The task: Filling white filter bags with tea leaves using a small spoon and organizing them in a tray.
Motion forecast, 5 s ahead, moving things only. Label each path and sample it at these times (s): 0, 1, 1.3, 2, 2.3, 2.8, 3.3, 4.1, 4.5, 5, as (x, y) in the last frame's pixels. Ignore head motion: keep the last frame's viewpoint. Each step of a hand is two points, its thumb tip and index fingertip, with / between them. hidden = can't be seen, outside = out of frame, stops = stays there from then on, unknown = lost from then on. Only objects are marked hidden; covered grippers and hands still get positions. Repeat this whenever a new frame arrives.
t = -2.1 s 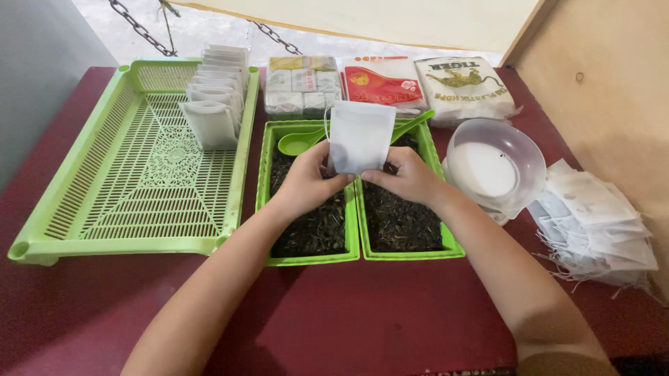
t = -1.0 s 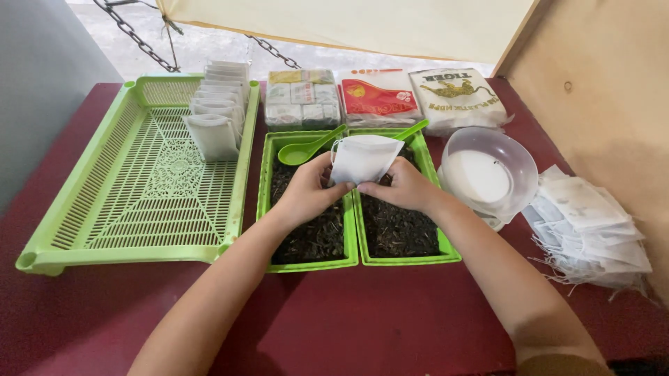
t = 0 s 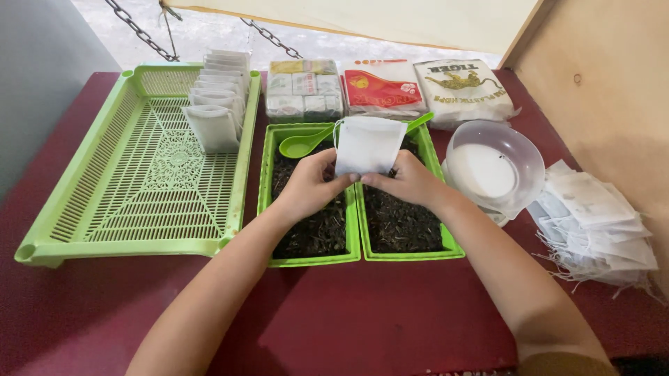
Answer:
white filter bag with tea leaves: (368, 146) (363, 137) (361, 139) (356, 142) (357, 144) (356, 151) (357, 154) stops
right hand: (360, 174)/(359, 173) (363, 169)/(364, 172) (366, 167)/(364, 171) (374, 161)/(371, 171) (366, 158)/(369, 154) (361, 164)/(369, 166) (363, 174)/(362, 167) (364, 173)/(360, 168) stops

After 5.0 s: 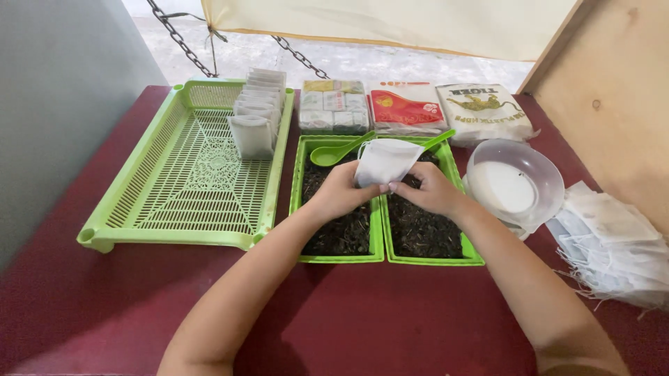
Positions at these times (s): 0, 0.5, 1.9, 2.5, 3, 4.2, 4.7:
white filter bag with tea leaves: (386, 164) (383, 164) (380, 163) (383, 167) (378, 157) (384, 150) (384, 152)
left hand: (392, 191)/(383, 179) (390, 187)/(380, 178) (387, 183)/(376, 180) (388, 183)/(381, 175) (386, 182)/(382, 170) (381, 174)/(373, 163) (376, 170)/(369, 168)
right hand: (389, 185)/(383, 179) (388, 185)/(382, 177) (386, 187)/(397, 191) (384, 190)/(398, 192) (385, 181)/(390, 186) (395, 171)/(393, 167) (394, 175)/(392, 169)

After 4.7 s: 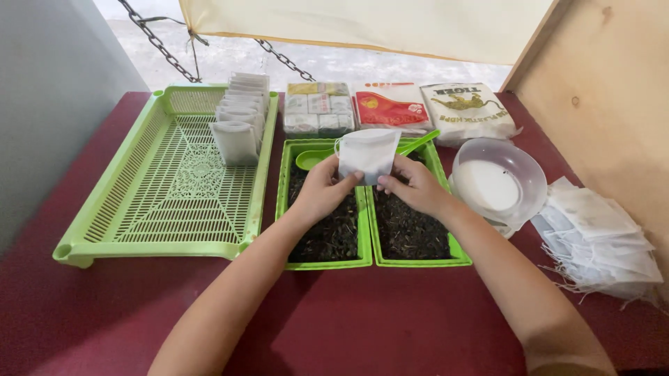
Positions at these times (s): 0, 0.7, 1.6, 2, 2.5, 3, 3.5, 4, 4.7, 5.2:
white filter bag with tea leaves: (368, 156) (374, 153) (376, 154) (373, 155) (371, 156) (368, 159) (370, 168) (365, 177) (367, 173) (369, 167)
left hand: (361, 174)/(354, 172) (367, 183)/(355, 176) (365, 185)/(356, 180) (366, 180)/(359, 175) (369, 187)/(357, 179) (366, 187)/(356, 180) (369, 186)/(361, 180) (364, 184)/(356, 174) (366, 185)/(359, 173) (368, 191)/(360, 176)
right hand: (379, 178)/(377, 173) (375, 181)/(376, 172) (373, 186)/(372, 179) (374, 187)/(371, 178) (375, 186)/(371, 178) (373, 188)/(370, 182) (372, 187)/(368, 184) (370, 191)/(365, 179) (371, 187)/(365, 183) (371, 184)/(366, 184)

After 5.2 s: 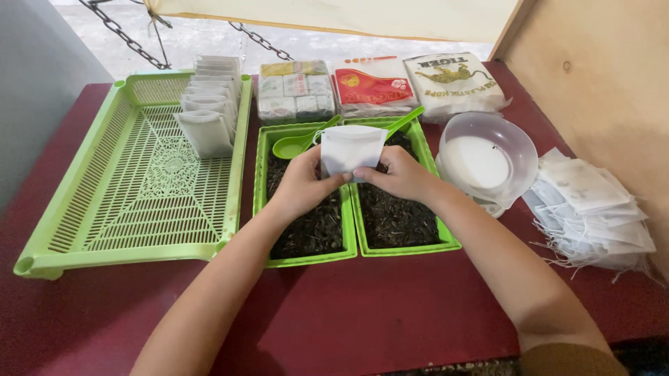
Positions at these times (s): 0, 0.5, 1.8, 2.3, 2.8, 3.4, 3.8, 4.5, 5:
white filter bag with tea leaves: (351, 151) (352, 150) (365, 148) (360, 139) (358, 141) (363, 136) (374, 145) (372, 151) (371, 144)
left hand: (351, 177)/(343, 162) (349, 177)/(341, 164) (349, 170)/(339, 161) (345, 163)/(336, 161) (346, 166)/(336, 164) (344, 163)/(337, 164) (350, 172)/(341, 168) (352, 178)/(339, 177) (353, 175)/(341, 172)
right hand: (354, 170)/(349, 170) (353, 173)/(349, 172) (356, 174)/(352, 161) (357, 168)/(356, 170) (357, 167)/(359, 170) (355, 166)/(358, 169) (357, 173)/(360, 155) (359, 179)/(357, 163) (362, 175)/(361, 160)

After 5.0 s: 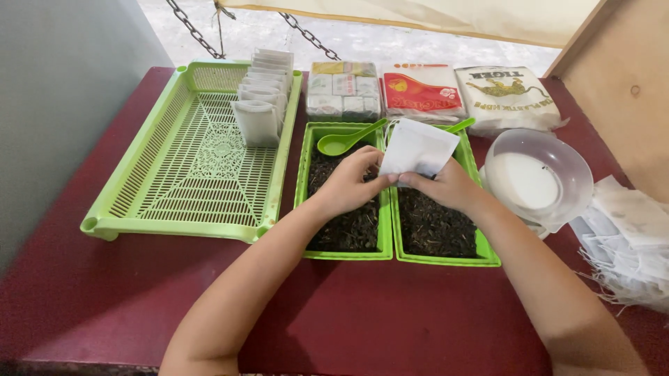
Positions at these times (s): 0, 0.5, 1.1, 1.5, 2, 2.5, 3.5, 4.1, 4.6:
white filter bag with tea leaves: (417, 149) (409, 143) (405, 142) (399, 141) (398, 142) (398, 147) (398, 147) (435, 142) (558, 145)
left hand: (395, 178)/(383, 174) (393, 175)/(385, 170) (393, 175)/(394, 167) (390, 170)/(385, 163) (393, 176)/(386, 163) (393, 175)/(390, 164) (393, 171)/(384, 168) (413, 167)/(405, 163) (524, 157)/(517, 146)
right hand: (402, 180)/(403, 165) (400, 179)/(398, 166) (404, 173)/(403, 172) (403, 174)/(400, 170) (399, 179)/(396, 172) (397, 178)/(396, 168) (400, 176)/(398, 172) (449, 154)/(447, 142) (591, 128)/(582, 118)

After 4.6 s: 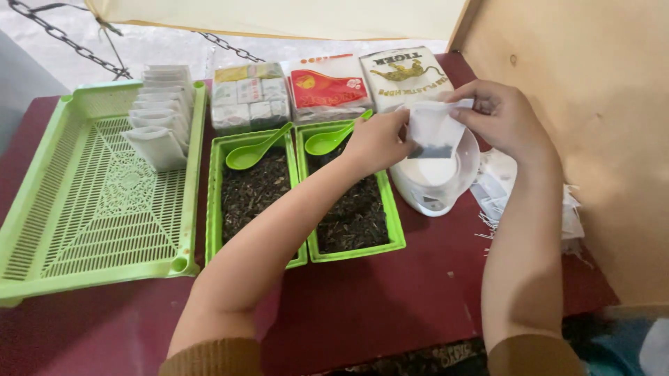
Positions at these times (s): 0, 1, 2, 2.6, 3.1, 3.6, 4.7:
white filter bag with tea leaves: (435, 129) (432, 144) (432, 144) (432, 144) (431, 145) (433, 145) (376, 143)
left hand: (411, 144)/(405, 134) (418, 117)/(421, 96) (415, 121)/(416, 113) (416, 122)/(415, 114) (415, 122)/(414, 114) (416, 121)/(415, 113) (370, 137)/(366, 132)
right hand: (455, 112)/(447, 103) (472, 115)/(474, 98) (472, 120)/(472, 103) (469, 122)/(470, 105) (454, 132)/(451, 117) (443, 135)/(440, 116) (393, 136)/(388, 115)

